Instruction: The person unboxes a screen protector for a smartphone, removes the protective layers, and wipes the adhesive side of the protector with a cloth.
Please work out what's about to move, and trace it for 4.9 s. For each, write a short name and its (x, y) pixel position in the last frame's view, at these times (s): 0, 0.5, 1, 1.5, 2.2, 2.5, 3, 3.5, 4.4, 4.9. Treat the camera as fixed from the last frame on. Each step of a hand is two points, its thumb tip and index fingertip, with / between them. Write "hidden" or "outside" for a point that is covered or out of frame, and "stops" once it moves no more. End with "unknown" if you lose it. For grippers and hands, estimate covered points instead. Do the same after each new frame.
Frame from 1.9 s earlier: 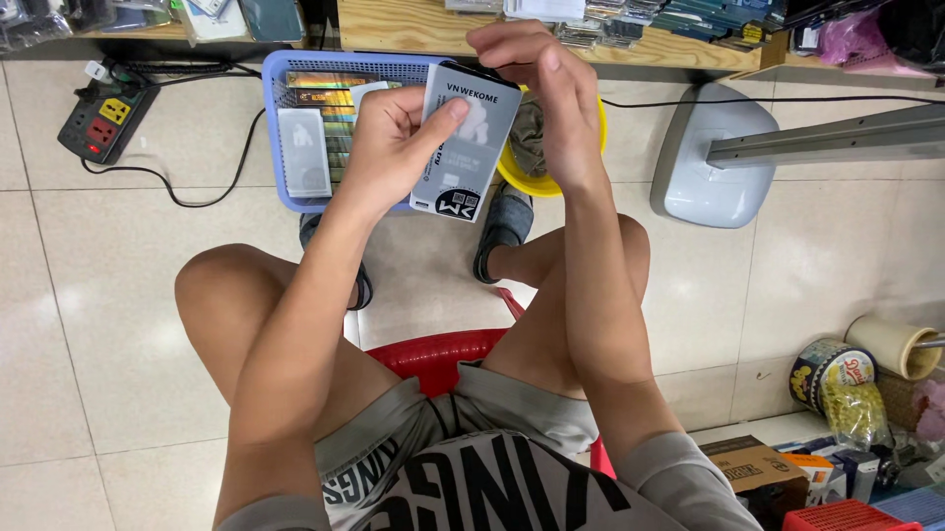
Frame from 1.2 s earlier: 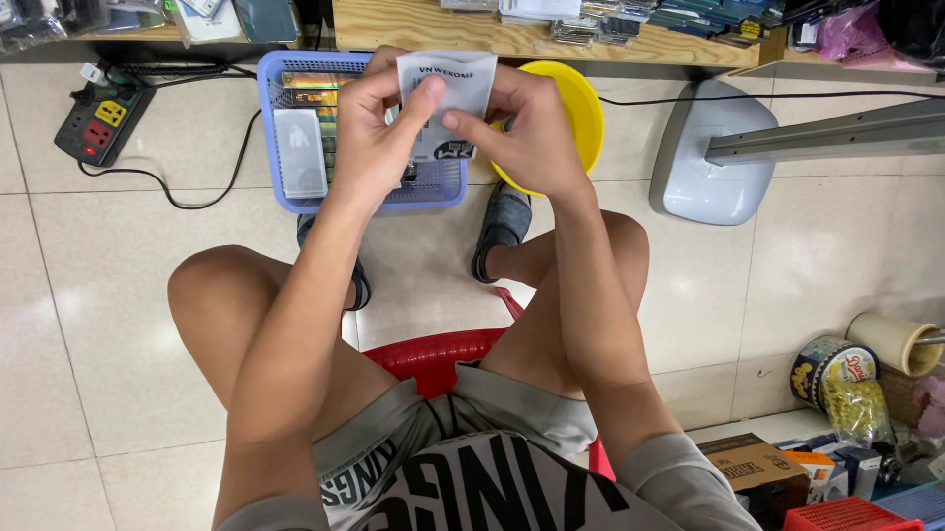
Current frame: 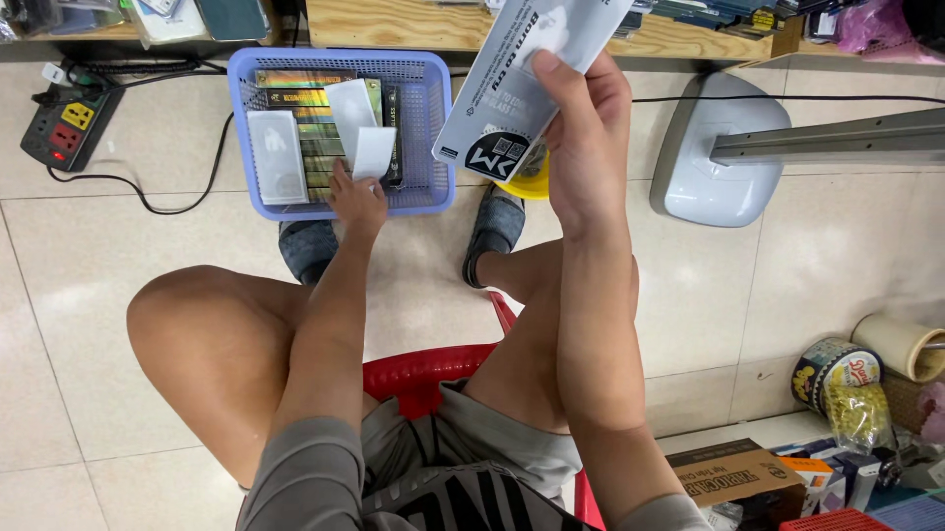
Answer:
grey VNWEKOME screen protector: (524, 81) (535, 76) (484, 103) (444, 121) (576, 31) (545, 37) (519, 48) (474, 59) (427, 152) (413, 144)
white translucent sleeve: (372, 153) (407, 107) (420, 104) (383, 135) (431, 116) (425, 114) (430, 123) (435, 135) (426, 157) (414, 147)
left hand: (380, 187)/(378, 186) (406, 115)/(404, 101) (433, 168)/(429, 104) (377, 81)/(417, 95) (419, 115)/(427, 139) (414, 111)/(416, 140) (416, 114)/(412, 148) (417, 111)/(438, 110) (419, 110)/(438, 123) (400, 97)/(416, 88)
right hand: (543, 60)/(533, 43) (549, 62)/(544, 41) (496, 85)/(486, 61) (438, 123)/(430, 91) (599, 43)/(594, 11) (569, 45)/(562, 15) (537, 53)/(534, 31) (483, 70)/(485, 35) (478, 83)/(440, 104) (462, 85)/(476, 95)

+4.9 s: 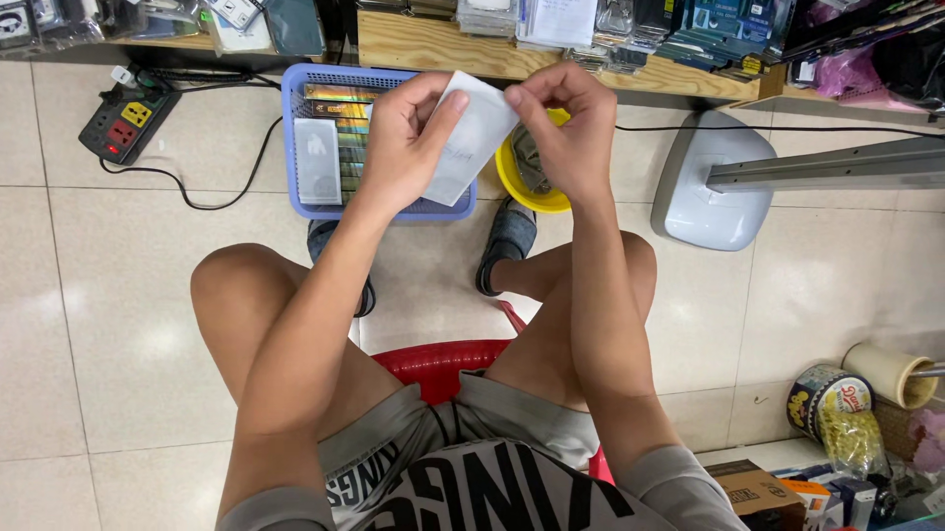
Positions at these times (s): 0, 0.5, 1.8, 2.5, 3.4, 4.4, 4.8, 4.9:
grey VNWEKOME screen protector: (467, 136) (437, 91) hidden hidden hidden hidden hidden hidden
white translucent sleeve: (465, 140) (432, 98) (391, 129) (384, 122) (376, 122) stops
white sleeve with printed VNWEKOME film: (317, 161) (317, 161) (317, 161) (317, 161) (328, 155) (409, 108) (396, 105) (397, 107)
left hand: (462, 95)/(473, 90) (368, 46)/(362, 40) (562, 199)/(566, 181) (560, 200)/(557, 180) (559, 199)/(556, 176) (356, 41)/(437, 35) (302, 27)/(431, 14) (306, 28)/(435, 17)
right hand: (511, 89)/(522, 98) (454, 106)/(453, 111) (388, 167)/(421, 139) (391, 132)/(405, 133) (336, 184)/(354, 187) (454, 155)/(448, 150) (431, 209)/(442, 192) (429, 199)/(447, 191)

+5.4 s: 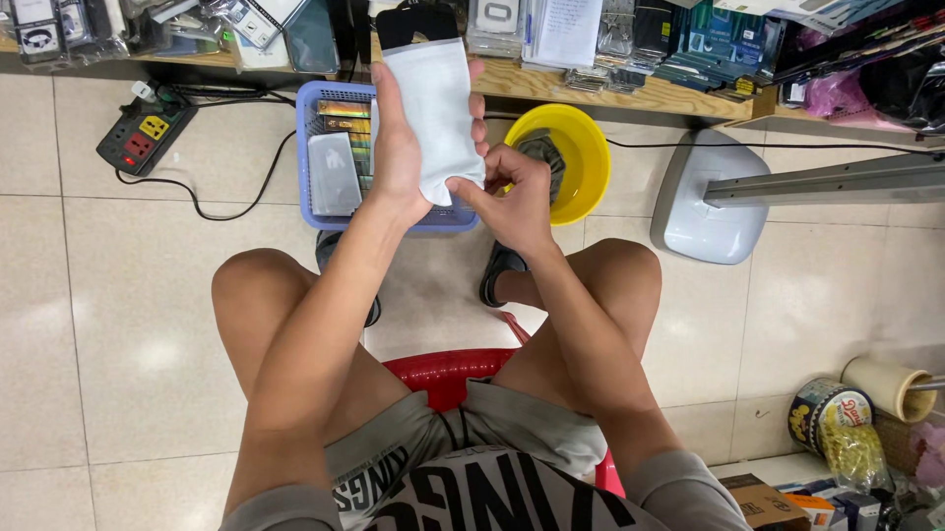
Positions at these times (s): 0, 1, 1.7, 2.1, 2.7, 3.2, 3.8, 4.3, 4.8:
white sleeve with printed VNWEKOME film: (437, 121) (487, 188) (498, 198) (503, 208) (517, 219) (522, 220) (397, 176) (377, 173) (435, 146)
black glass screen protector: (419, 32) (503, 111) (508, 125) (531, 125) (547, 98) (607, 98) (598, 109) (602, 111) (558, 114)
left hand: (370, 64)/(483, 64) (509, 187)/(522, 180) (506, 159)/(524, 188) (517, 185)/(536, 200) (518, 196)/(548, 207) (520, 216)/(533, 220) (383, 173)/(379, 160) (366, 170)/(348, 150) (428, 81)/(447, 84)
right hand: (449, 182)/(483, 187) (512, 127)/(521, 143) (543, 102)/(548, 143) (582, 86)/(558, 114) (592, 112)/(493, 107) (684, 86)/(616, 55) (669, 89)/(606, 71) (667, 87)/(609, 71) (620, 87)/(553, 72)

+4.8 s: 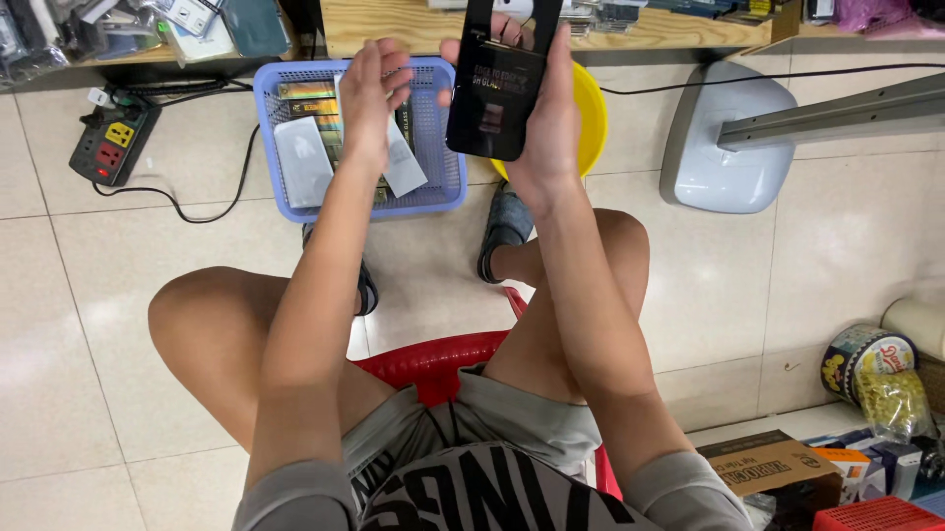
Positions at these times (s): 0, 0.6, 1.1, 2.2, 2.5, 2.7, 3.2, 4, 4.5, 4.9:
black glass screen protector: (498, 74) (403, 105) (396, 108) (451, 131) (457, 134) (466, 146) (451, 126) (446, 123) (456, 129) (426, 113)
left hand: (368, 48)/(394, 48) (352, 104)/(420, 87) (337, 97)/(438, 97) (409, 114)/(486, 124) (418, 118)/(490, 140) (426, 123)/(499, 158) (398, 109)/(472, 90) (400, 112)/(482, 126) (415, 115)/(489, 147) (371, 94)/(454, 80)
right hand: (564, 32)/(486, 22) (448, 84)/(424, 111) (463, 71)/(431, 47) (479, 52)/outside (425, 103)/(477, 7) (450, 67)/(481, 13) (564, 20)/(506, 58) (402, 130)/(433, 29) (449, 63)/(458, 52) (498, 40)/(465, 22)

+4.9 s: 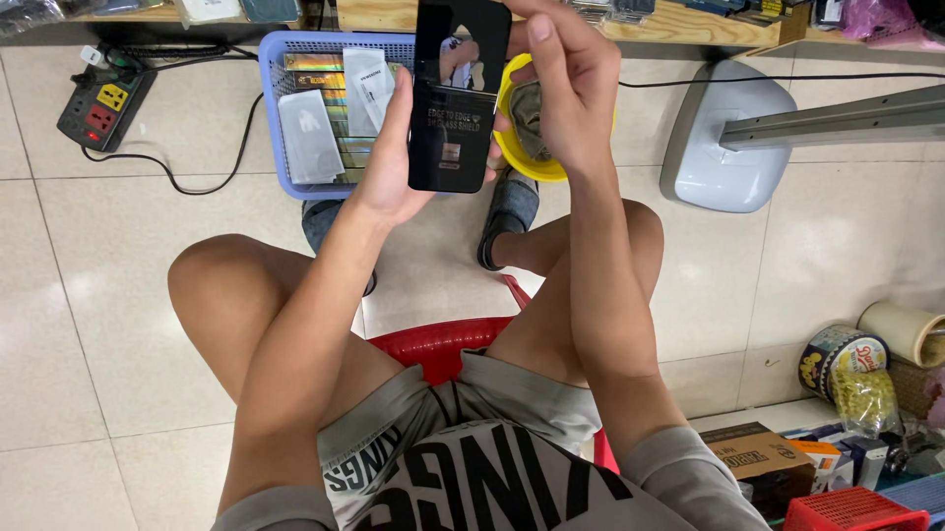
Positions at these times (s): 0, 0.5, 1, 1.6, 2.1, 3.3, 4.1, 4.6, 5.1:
black glass screen protector: (456, 96) (440, 89) (423, 79) (455, 97) (459, 101) (483, 121) (423, 84) (444, 99) (453, 103)
left hand: (404, 72)/(484, 63) (387, 62)/(456, 32) (366, 48)/(450, 34) (419, 75)/(468, 56) (453, 96)/(451, 47) (494, 178)/(483, 88) (422, 68)/(436, 62) (441, 83)/(435, 51) (427, 83)/(419, 36)
right hand: (543, 25)/(507, 3) (493, 50)/outside (438, 158)/(478, 6) (457, 117)/outside (421, 169)/(469, 7) (508, 37)/(487, 40) (417, 175)/(441, 18) (428, 200)/(434, 20) (447, 188)/(454, 5)

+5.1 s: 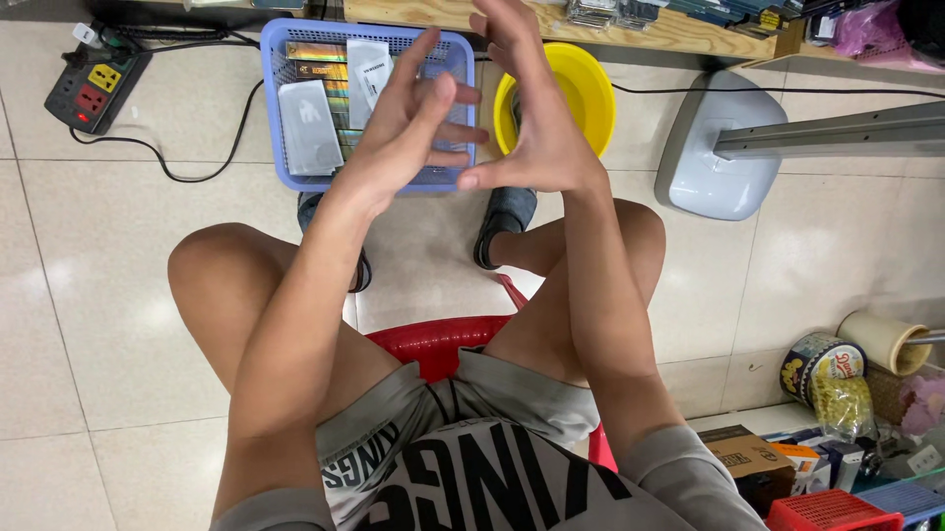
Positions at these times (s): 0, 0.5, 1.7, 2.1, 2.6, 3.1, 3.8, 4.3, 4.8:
black glass screen protector: (472, 99) (482, 103) (488, 106) (411, 54) (499, 57) (528, 88) (521, 85) (513, 78) (517, 88)
left hand: (448, 78)/(436, 30) (505, 134)/(497, 49) (515, 157)/(485, 62) (448, 76)/(362, 24) (426, 115)/(430, 48) (519, 204)/(496, 62) (516, 193)/(494, 64) (496, 179)/(477, 100) (497, 184)/(486, 106)
right hand: (464, 184)/(480, 1) (487, 144)/(467, 11) (535, 42)/(509, 46) (509, 61)/(513, 35) (531, 62)/outside (556, 41)/outside (527, 78)/outside (480, 171)/outside (522, 92)/outside

